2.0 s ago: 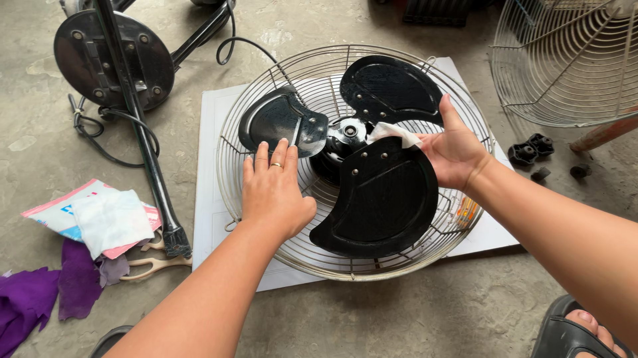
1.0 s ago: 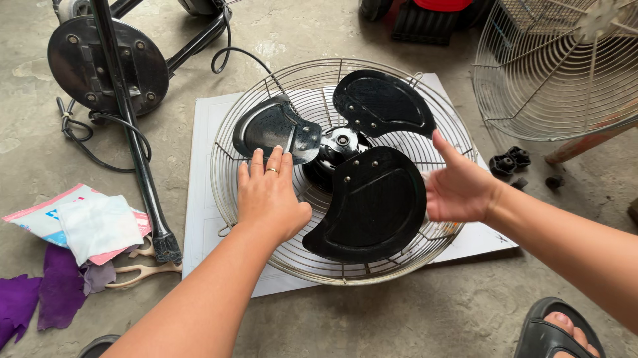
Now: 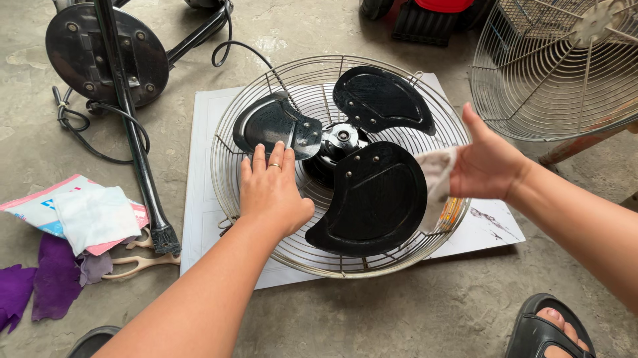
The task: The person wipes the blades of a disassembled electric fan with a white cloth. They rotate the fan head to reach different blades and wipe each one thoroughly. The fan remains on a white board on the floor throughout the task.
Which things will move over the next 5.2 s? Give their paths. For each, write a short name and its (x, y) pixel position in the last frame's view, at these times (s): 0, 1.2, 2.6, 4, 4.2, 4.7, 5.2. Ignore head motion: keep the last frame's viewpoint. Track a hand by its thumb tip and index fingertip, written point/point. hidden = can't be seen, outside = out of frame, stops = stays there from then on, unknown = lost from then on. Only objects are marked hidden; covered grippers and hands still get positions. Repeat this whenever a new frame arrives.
white wiping cloth: (436, 184) (447, 207) (369, 157) (330, 187) (329, 193) stops
left hand: (297, 202)/(285, 147) (298, 202)/(286, 148) (353, 143)/(358, 135) (328, 149)/(350, 157) (333, 147)/(356, 161) (333, 170)/(348, 159) (334, 170)/(355, 161)
right hand: (467, 105)/(411, 162) (456, 138)/(433, 192) (398, 161)/(397, 141) (369, 226)/(370, 160) (372, 226)/(372, 159) (371, 229)/(373, 161) (371, 232)/(372, 163)

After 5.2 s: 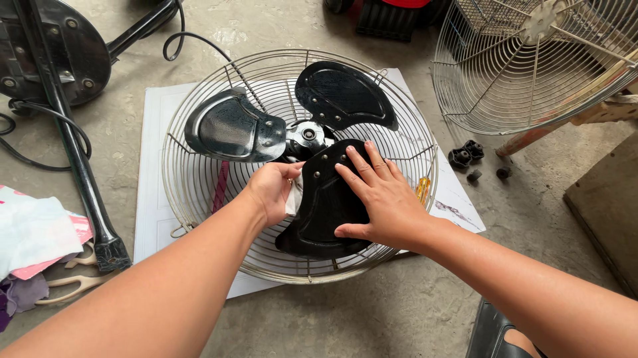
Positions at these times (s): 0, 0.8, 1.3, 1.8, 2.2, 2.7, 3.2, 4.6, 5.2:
white wiping cloth: (294, 197) (302, 205) (272, 228) (273, 244) (293, 197) (302, 263) (259, 254) (252, 233) (226, 206)
left hand: (298, 171)/(321, 161) (301, 175)/(308, 179) (294, 202)/(298, 205) (296, 214)/(306, 204) (295, 192)/(294, 190) (299, 175)/(319, 208) (282, 194)/(280, 236) (263, 184)/(269, 216) (230, 181)/(233, 189)
right hand: (337, 234)/(337, 164) (337, 236)/(337, 164) (334, 232)/(338, 163) (336, 234)/(337, 163) (335, 233)/(339, 163) (334, 234)/(337, 163) (319, 236)/(334, 168) (309, 233)/(327, 170) (322, 248)/(312, 190)

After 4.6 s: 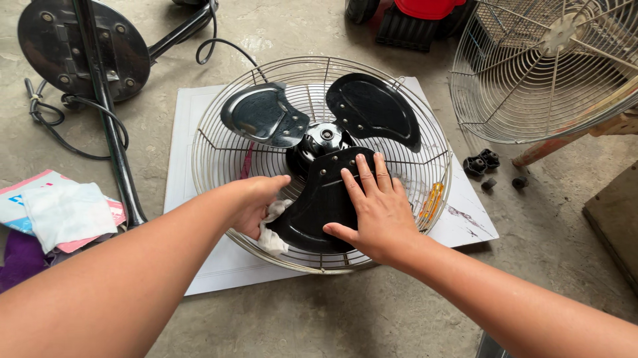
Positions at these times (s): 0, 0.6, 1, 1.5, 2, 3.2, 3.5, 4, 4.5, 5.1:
white wiping cloth: (272, 227) (249, 201) (273, 175) (250, 186) (334, 180) (366, 201) (376, 188) hidden hidden hidden
left hand: (284, 181)/(288, 212) (253, 178)/(255, 186) (263, 158)/(268, 158) (238, 179)/(245, 173) (340, 149)/(334, 135) (329, 230)/(325, 176) unknown
right hand: (327, 227)/(346, 168) (339, 240)/(332, 185) (345, 163)/(343, 162) (329, 183)/(325, 187) (353, 146)/(335, 144) (386, 163)/(326, 196) (413, 154)/(346, 188) (320, 193)/(292, 186) (385, 160)/(333, 185) (317, 185)/(293, 184)

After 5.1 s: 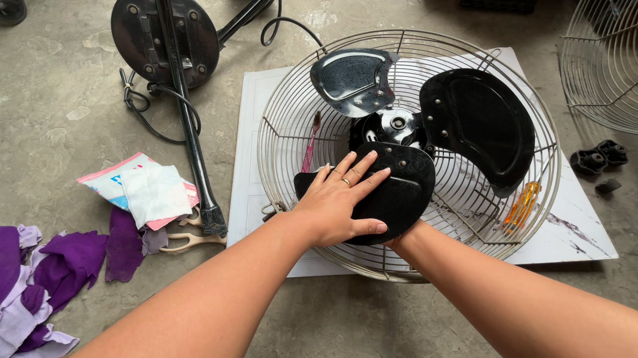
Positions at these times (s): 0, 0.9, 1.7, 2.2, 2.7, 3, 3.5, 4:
white wiping cloth: hidden (445, 165) hidden hidden (438, 159) (398, 238) (392, 242) (433, 196)
right hand: (375, 176)/(350, 173) (496, 127)/(412, 172) (445, 162)/(384, 210) (450, 143)/(387, 184) (463, 126)/(397, 174) (454, 154)/(412, 213) (454, 166)/(405, 222) (452, 163)/(409, 198)

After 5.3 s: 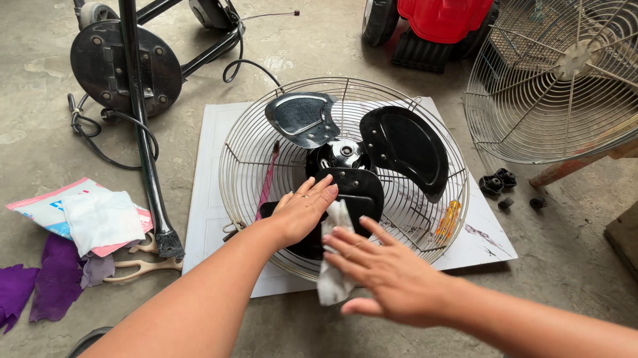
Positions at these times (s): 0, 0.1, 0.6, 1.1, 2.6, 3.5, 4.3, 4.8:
white wiping cloth: (336, 254) (358, 230) (338, 220) (364, 197) (356, 205) (370, 195) (361, 164) (361, 162)
left hand: (332, 191)/(329, 181) (334, 193)/(333, 184) (336, 190)/(334, 182) (363, 183)/(359, 168) (339, 213)/(333, 181) (354, 226)/(349, 186) stops
right hand: (343, 312)/(331, 248) (368, 283)/(352, 226) (334, 280)/(335, 215) (361, 239)/(361, 205) (372, 185)/(358, 192) (400, 151)/(357, 185) (390, 142)/(348, 161) (391, 130)/(356, 160)

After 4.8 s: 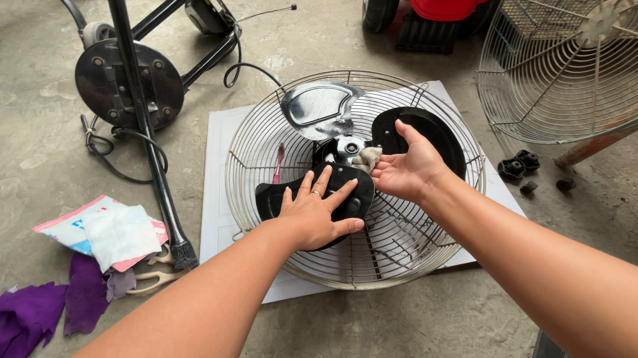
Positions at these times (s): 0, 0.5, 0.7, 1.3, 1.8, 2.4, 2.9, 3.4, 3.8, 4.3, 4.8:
white wiping cloth: (367, 158) (375, 169) (364, 161) (376, 174) (368, 213) (346, 239) (361, 215) (375, 191) (374, 209) (372, 214) hidden
right hand: (396, 123)/(361, 156) (398, 141)/(368, 165) (387, 135)/(354, 157) (402, 137)/(366, 175) (409, 155)/(370, 209) (403, 169)/(357, 223) (389, 175)/(331, 210) (410, 141)/(348, 178) (425, 145)/(375, 199) (393, 157)/(335, 203) (397, 164)/(340, 194)

